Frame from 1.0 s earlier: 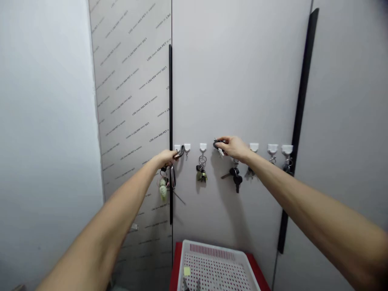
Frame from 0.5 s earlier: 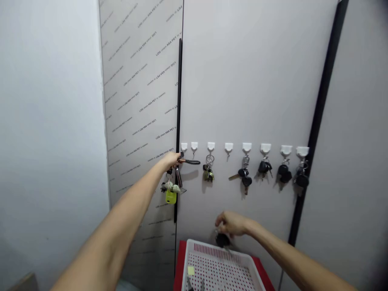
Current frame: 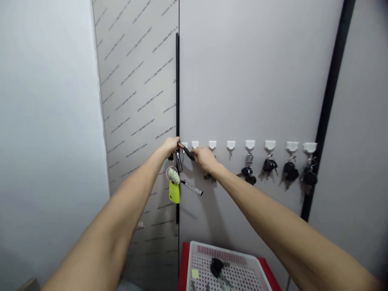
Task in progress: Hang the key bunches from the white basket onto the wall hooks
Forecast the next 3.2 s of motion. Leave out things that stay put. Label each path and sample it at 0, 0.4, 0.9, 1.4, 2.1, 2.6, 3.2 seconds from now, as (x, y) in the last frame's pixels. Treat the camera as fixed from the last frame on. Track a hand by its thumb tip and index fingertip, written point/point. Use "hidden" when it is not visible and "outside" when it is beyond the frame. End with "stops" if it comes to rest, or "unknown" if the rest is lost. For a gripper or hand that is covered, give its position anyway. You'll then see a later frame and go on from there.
keychain with neon green tag and black strap: (174, 183) (178, 204) (216, 284) (210, 290) stops
black car fob with leather strap: (180, 160) (192, 181) (222, 266) (206, 272) stops
key bunch with brass ornament: (209, 175) (208, 172) (210, 162) (228, 268) outside stops
black keys with metal clip: (249, 173) (249, 173) (249, 173) (249, 173) (258, 176) (262, 157) (255, 228)
small black key bunch on ring: (269, 165) (269, 165) (269, 165) (269, 165) (292, 158) (296, 159) (283, 218)
left hand: (180, 139)/(182, 145) (185, 153)/(189, 162) (224, 253)/(224, 264) (231, 249)/(235, 249) (260, 171)/(251, 167) (263, 148)/(261, 151) (267, 227)/(266, 223)
right hand: (195, 155)/(191, 154) (208, 168)/(211, 164) (210, 155)/(209, 159) (230, 235)/(227, 239) (285, 155)/(280, 151) (285, 143)/(284, 146) (274, 196)/(270, 196)

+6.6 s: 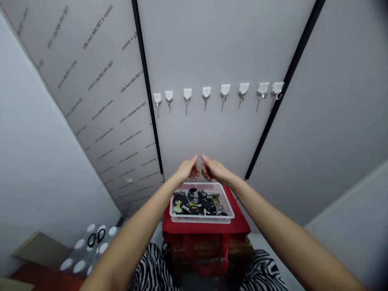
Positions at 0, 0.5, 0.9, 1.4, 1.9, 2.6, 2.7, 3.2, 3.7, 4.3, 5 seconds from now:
keychain with neon green tag and black strap: (189, 209) (189, 209) (189, 209) (185, 205) (185, 204) (181, 195) (174, 179) (159, 146) (164, 153) stops
black car fob with leather strap: (189, 197) (189, 197) (189, 197) (189, 197) (189, 197) (189, 197) (189, 197) (189, 197) (189, 197) (194, 199) (185, 186)
left hand: (196, 155)/(197, 171) (181, 205)/(186, 197) (183, 211)/(184, 212) (181, 183)/(182, 188) (182, 179)/(183, 184) (179, 163)/(181, 160) (171, 146)/(172, 144) (154, 106)/(155, 107) (161, 118)/(159, 118) (190, 197)/(191, 191) (187, 188)/(186, 187)
right hand: (203, 156)/(206, 172) (191, 203)/(192, 201) (195, 198)/(196, 204) (188, 187)/(183, 187) (188, 176)/(185, 180) (178, 157)/(180, 156) (175, 139)/(177, 140) (157, 101)/(157, 102) (159, 112)/(159, 115) (201, 193)/(198, 191) (188, 207)/(188, 202)

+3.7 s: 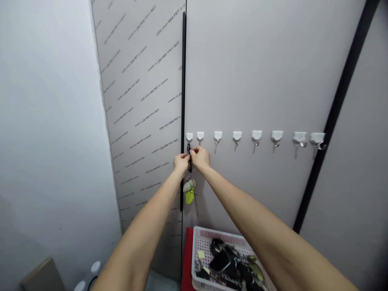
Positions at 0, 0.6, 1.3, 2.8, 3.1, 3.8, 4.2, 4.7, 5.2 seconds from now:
black car fob with leather strap: (220, 260) (227, 261) (214, 238) (217, 249) (214, 245) (210, 218) (199, 184) (198, 184) (199, 181)
left hand: (191, 155)/(190, 154) (218, 255)/(218, 245) (215, 240)/(214, 238) (215, 259)/(217, 234) (215, 248)/(213, 230) (213, 213)/(210, 210) (200, 183)/(199, 178) (199, 189)/(198, 181) (201, 199)/(200, 192)
right hand: (191, 150)/(190, 152) (232, 251)/(227, 248) (217, 272)/(215, 262) (236, 233)/(234, 228) (238, 217)/(237, 214) (213, 169)/(214, 163) (201, 144)/(199, 140) (199, 143)/(197, 141) (209, 168)/(207, 159)

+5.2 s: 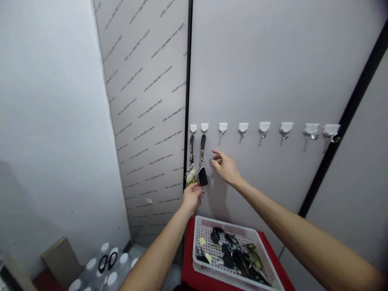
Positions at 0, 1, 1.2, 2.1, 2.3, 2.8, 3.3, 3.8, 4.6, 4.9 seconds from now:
black keys with metal clip: hidden hidden hidden hidden hidden hidden hidden hidden (222, 237) (218, 228)
left hand: (203, 190)/(202, 184) (192, 186)/(194, 186) (192, 187)/(194, 187) (192, 193)/(189, 189) (192, 196)/(189, 192) (220, 240)/(222, 233) (226, 263)/(224, 253) (217, 247)/(219, 247) (232, 244)/(230, 234) (221, 216)/(219, 221)
right hand: (213, 161)/(211, 152) (234, 255)/(226, 244) (233, 260)/(226, 248) (239, 250)/(233, 245) (235, 258)/(228, 251) (241, 236)/(237, 236) (250, 233)/(245, 235) (246, 244)/(243, 248) (227, 231)/(227, 233) (227, 234)/(223, 227)

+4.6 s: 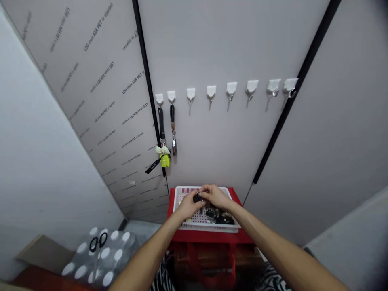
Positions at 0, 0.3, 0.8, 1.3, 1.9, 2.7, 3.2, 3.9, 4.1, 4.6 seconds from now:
key bunch with brass ornament: hidden hidden (220, 210) (220, 210) (220, 210) hidden hidden (218, 203) stops
black keys with metal clip: (198, 198) (194, 192) (189, 155) (192, 122) (190, 129) stops
left hand: (204, 202)/(204, 195) (194, 182)/(194, 186) (190, 148)/(192, 152) (188, 107)/(196, 113) (187, 160)/(190, 162) (193, 199)/(195, 196) (192, 195)/(194, 190) (190, 193)/(191, 189) (191, 195)/(195, 193) (193, 198)/(199, 199)
right hand: (200, 193)/(200, 195) (199, 195)/(197, 190) (195, 136)/(195, 141) (190, 94)/(188, 100) (205, 159)/(202, 159) (210, 203)/(205, 203) (213, 193)/(208, 193) (218, 198)/(213, 196) (222, 207)/(218, 205) (220, 214)/(214, 209)

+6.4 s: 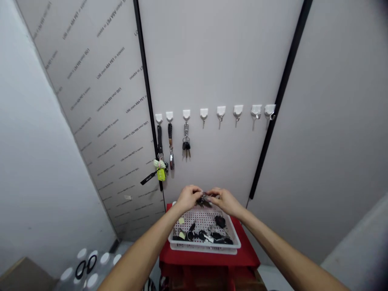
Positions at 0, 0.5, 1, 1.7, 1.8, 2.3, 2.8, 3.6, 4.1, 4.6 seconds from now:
key bunch with brass ornament: (204, 200) (201, 153) (206, 142) stops
small black key bunch on ring: hidden hidden hidden hidden hidden hidden (214, 220) (216, 145) (219, 130) (220, 138)
left hand: (202, 194)/(204, 196) (200, 144)/(201, 140) (200, 135)/(203, 128) (197, 235)/(197, 223) (195, 233)/(196, 224) (190, 222)/(192, 216) (210, 214)/(214, 208) (219, 152)/(215, 135) (220, 137)/(220, 125) (212, 161)/(212, 149)
right hand: (208, 198)/(206, 198) (205, 141)/(206, 145) (206, 126)/(204, 129) (221, 227)/(216, 223) (220, 224)/(216, 222) (209, 222)/(209, 226) (208, 205)/(209, 208) (222, 130)/(222, 132) (223, 118)/(223, 119) (226, 139)/(225, 133)

